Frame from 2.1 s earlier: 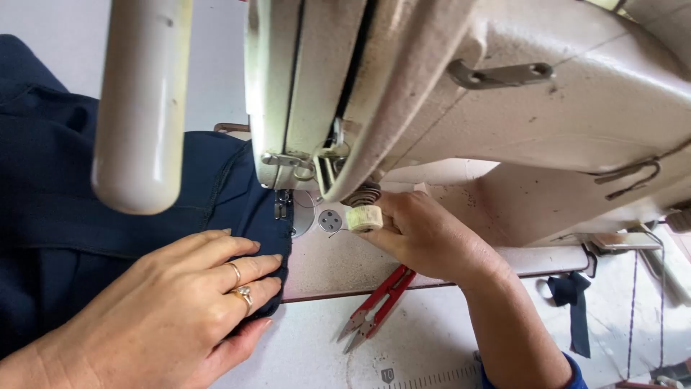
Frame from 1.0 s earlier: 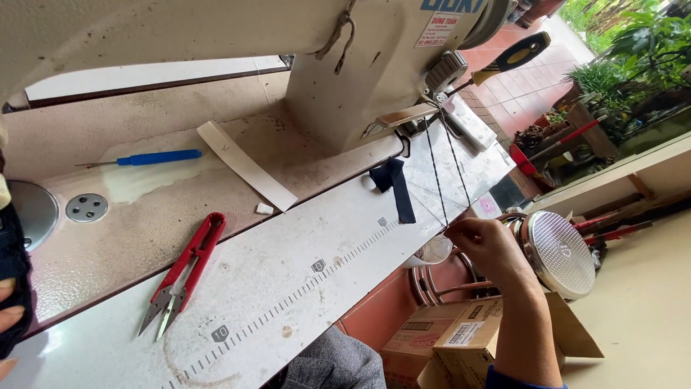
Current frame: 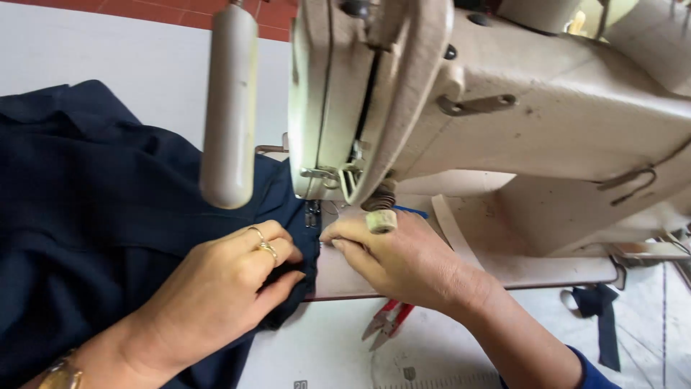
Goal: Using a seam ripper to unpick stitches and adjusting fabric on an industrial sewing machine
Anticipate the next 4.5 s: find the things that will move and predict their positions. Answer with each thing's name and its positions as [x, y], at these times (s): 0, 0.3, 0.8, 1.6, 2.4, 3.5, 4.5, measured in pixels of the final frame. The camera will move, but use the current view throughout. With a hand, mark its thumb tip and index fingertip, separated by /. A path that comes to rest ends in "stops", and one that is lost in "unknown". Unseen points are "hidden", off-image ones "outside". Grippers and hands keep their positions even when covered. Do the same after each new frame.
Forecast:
navy blue garment: [130, 216] [88, 215] [42, 198] [23, 204] stops
left hand: [299, 274]/[299, 261] [300, 306]/[293, 269] [280, 277]/[254, 278] [278, 289]/[247, 293] [279, 290]/[245, 290] [280, 288]/[247, 290] [280, 288]/[243, 295]
right hand: [343, 242]/[328, 242] [331, 225]/[310, 216] [303, 230]/[277, 223] [294, 238]/[256, 233] [286, 238]/[255, 239] [281, 258]/[243, 264] [278, 263]/[245, 263]

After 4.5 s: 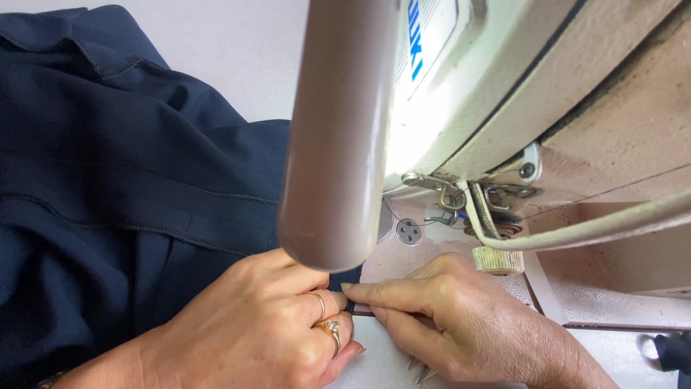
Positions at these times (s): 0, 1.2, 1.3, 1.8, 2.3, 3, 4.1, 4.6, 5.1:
left hand: [370, 338]/[327, 330] [369, 344]/[318, 341] [368, 344]/[316, 343] [349, 291]/[327, 301] [343, 284]/[349, 275] [331, 261]/[334, 258] [338, 282]/[351, 260] [343, 283]/[350, 262] [338, 271]/[339, 259]
right hand: [375, 308]/[336, 295] [388, 297]/[347, 276] [384, 299]/[341, 276] [422, 274]/[378, 263] [417, 277]/[376, 266] [411, 290]/[361, 260] [420, 305]/[366, 290] [419, 303]/[367, 290] [420, 292]/[384, 283]

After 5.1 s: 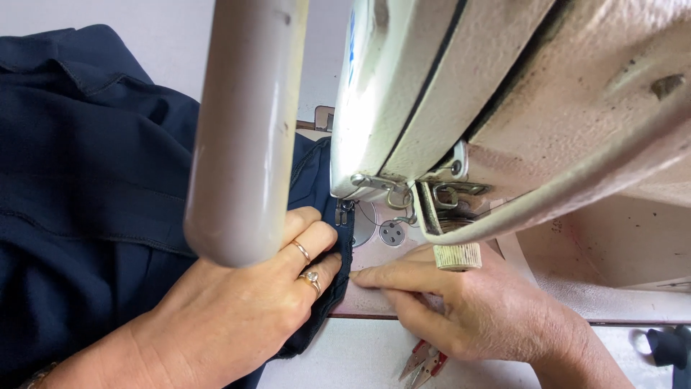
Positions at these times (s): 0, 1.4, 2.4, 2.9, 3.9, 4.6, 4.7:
navy blue garment: [135, 197] [133, 195] [132, 195] [133, 196] [128, 197] [126, 202] [122, 203]
left hand: [316, 272]/[318, 261] [301, 285]/[339, 251] [303, 270]/[334, 256] [294, 275]/[338, 247] [304, 272]/[340, 238] [323, 279]/[340, 233] [326, 296]/[337, 235]
right hand: [396, 290]/[360, 282] [382, 257]/[344, 233] [378, 262]/[343, 248] [389, 241]/[361, 225] [381, 252]/[347, 235] [378, 268]/[353, 269] [372, 281]/[347, 284]

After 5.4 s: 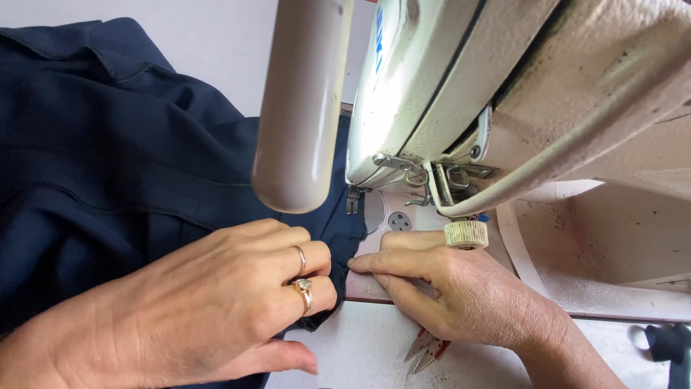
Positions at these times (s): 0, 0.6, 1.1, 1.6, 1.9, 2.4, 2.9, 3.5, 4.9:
left hand: [314, 364]/[312, 309] [334, 333]/[318, 340] [338, 295]/[322, 271] [335, 279]/[312, 286] [328, 289]/[320, 292] [335, 306]/[317, 300] [324, 309]/[304, 313] [332, 306]/[294, 315] [328, 308]/[295, 315]
right hand: [384, 275]/[348, 270] [389, 263]/[358, 258] [358, 310]/[326, 306] [372, 262]/[344, 263] [376, 246]/[347, 230] [368, 265]/[340, 247] [366, 265]/[339, 245] [371, 258]/[342, 232] [368, 277]/[332, 258]

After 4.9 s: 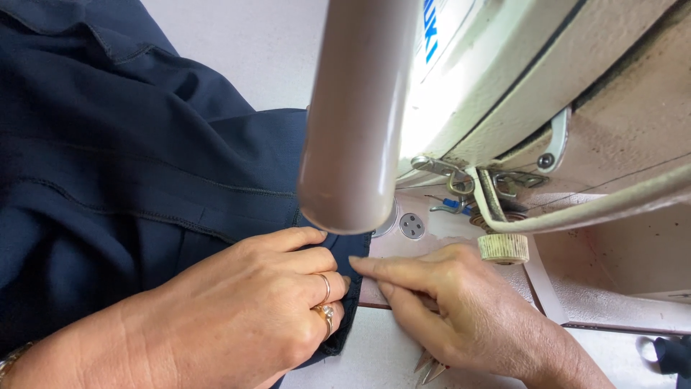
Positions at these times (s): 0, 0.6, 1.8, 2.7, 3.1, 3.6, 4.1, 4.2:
left hand: [344, 319]/[306, 325] [344, 314]/[322, 320] [341, 259]/[345, 262] [344, 253]/[360, 242] [348, 254]/[357, 242] [348, 252]/[345, 256] stops
right hand: [386, 287]/[347, 264] [421, 280]/[375, 267] [419, 287]/[373, 275] [418, 292]/[369, 273] [416, 291]/[371, 273] [421, 294]/[369, 268] [422, 294]/[370, 268] [416, 291]/[372, 274]

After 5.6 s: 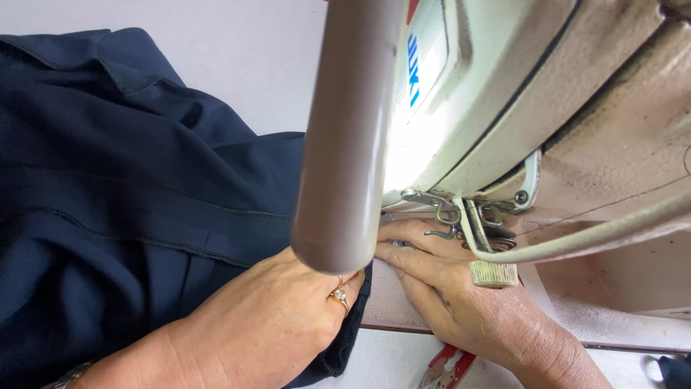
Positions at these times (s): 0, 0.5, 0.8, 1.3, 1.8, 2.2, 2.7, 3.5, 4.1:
left hand: [347, 300]/[361, 291] [326, 289]/[363, 277] [327, 289]/[367, 269] [343, 284]/[358, 268] [338, 271]/[369, 250] [340, 275]/[370, 247] [328, 278]/[364, 256] [325, 282]/[372, 245] [327, 275]/[368, 254]
right hand: [402, 265]/[362, 249] [412, 253]/[379, 232] [409, 268]/[376, 247] [405, 275]/[370, 257] [402, 265]/[374, 249] [413, 257]/[385, 239] [413, 263]/[382, 246] [407, 271]/[372, 250] [405, 275]/[372, 249]

